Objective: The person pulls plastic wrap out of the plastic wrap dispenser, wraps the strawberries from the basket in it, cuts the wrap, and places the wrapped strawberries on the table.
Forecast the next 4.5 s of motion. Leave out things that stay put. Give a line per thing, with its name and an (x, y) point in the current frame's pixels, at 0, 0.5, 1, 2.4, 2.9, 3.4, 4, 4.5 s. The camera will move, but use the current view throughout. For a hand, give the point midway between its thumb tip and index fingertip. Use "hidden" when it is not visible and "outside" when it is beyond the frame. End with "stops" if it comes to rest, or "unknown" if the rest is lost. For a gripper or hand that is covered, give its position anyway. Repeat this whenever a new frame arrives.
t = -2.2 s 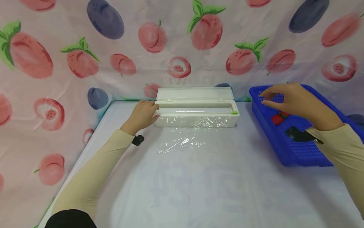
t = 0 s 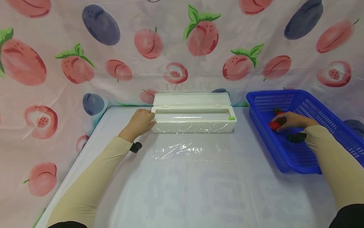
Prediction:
red strawberry: (276, 125) (276, 119) (284, 103) (212, 129) (196, 143) (192, 148) stops
left hand: (155, 121) (155, 121) (155, 121) (156, 118) (156, 118) (157, 118) (185, 147) (188, 147)
right hand: (274, 127) (276, 121) (285, 106) (213, 130) (199, 144) (194, 148) stops

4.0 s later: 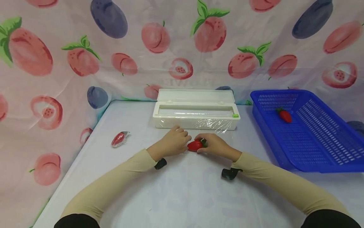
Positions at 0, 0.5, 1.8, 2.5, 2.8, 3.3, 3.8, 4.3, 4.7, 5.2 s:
left hand: (189, 143) (191, 143) (195, 145) (194, 139) (193, 138) (193, 138) (197, 142) (196, 140) (195, 138) (194, 137)
right hand: (196, 146) (196, 144) (207, 149) (204, 142) (205, 142) (204, 140) (204, 140) (207, 136) (205, 136) (198, 139)

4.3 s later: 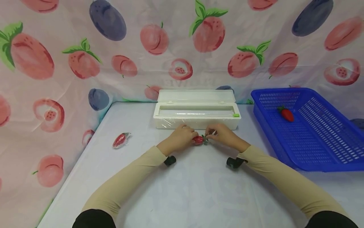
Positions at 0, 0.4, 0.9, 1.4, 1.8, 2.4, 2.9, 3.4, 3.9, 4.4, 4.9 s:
red strawberry: (198, 140) (198, 140) (195, 139) (195, 138) (197, 136) (199, 135) (197, 135) (196, 133) stops
clear plastic wrap sheet: (198, 134) (198, 134) (197, 133) (192, 134) (196, 130) (198, 129) (197, 128) stops
left hand: (197, 140) (196, 139) (195, 137) (181, 127) (192, 138) (194, 134) (195, 135) (194, 133) stops
right hand: (207, 136) (206, 136) (199, 140) (200, 138) (200, 136) (202, 133) (201, 137) (200, 133) (201, 131) (204, 133) (200, 131)

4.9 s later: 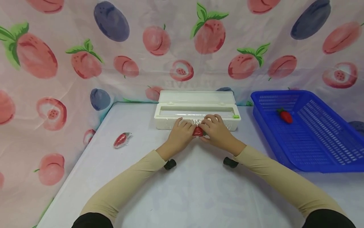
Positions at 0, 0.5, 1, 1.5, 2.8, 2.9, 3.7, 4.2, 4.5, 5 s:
clear plastic wrap sheet: (197, 126) (197, 126) (197, 127) (198, 125) (195, 129) (196, 129) (204, 130) stops
left hand: (196, 131) (190, 130) (193, 130) (193, 128) (190, 128) (190, 128) (199, 124) (219, 117) (232, 114) (237, 117)
right hand: (200, 131) (201, 131) (199, 131) (200, 128) (200, 131) (201, 131) (228, 112) (228, 117) (229, 117) (232, 116)

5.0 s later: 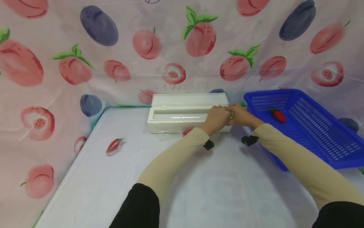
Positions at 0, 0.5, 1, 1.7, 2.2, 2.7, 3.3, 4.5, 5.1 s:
red strawberry: (188, 132) (188, 132) (188, 132) (188, 132) (188, 132) (188, 132) (188, 132) (193, 136) (194, 140)
clear plastic wrap sheet: (180, 132) (180, 132) (180, 132) (180, 132) (180, 132) (180, 132) (180, 132) (197, 134) (198, 137)
green slide cutter of the wrap dispenser: (230, 117) (221, 118) (212, 118) (193, 118) (170, 118) (155, 119) (151, 118) stops
left hand: (230, 118) (226, 117) (213, 118) (192, 118) (171, 119) (155, 120) (151, 118) (191, 135) (192, 139)
right hand: (225, 118) (223, 120) (222, 119) (221, 119) (222, 119) (222, 119) (221, 119) (222, 119) (214, 126)

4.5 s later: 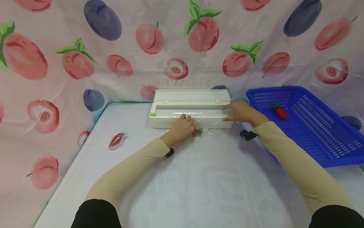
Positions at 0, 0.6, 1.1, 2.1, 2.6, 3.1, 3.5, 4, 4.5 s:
red strawberry: (195, 132) (196, 136) (196, 138) (194, 144) (193, 144) (194, 147) (194, 146) (193, 145) (195, 143)
clear plastic wrap sheet: (199, 130) (199, 133) (198, 134) (194, 136) (193, 139) (195, 143) (194, 142) (191, 141) (194, 140)
left hand: (193, 131) (193, 135) (194, 137) (193, 143) (194, 143) (195, 147) (195, 146) (188, 134) (192, 144)
right hand: (224, 115) (216, 122) (207, 134) (200, 144) (199, 142) (204, 142) (202, 138) (199, 145) (199, 145)

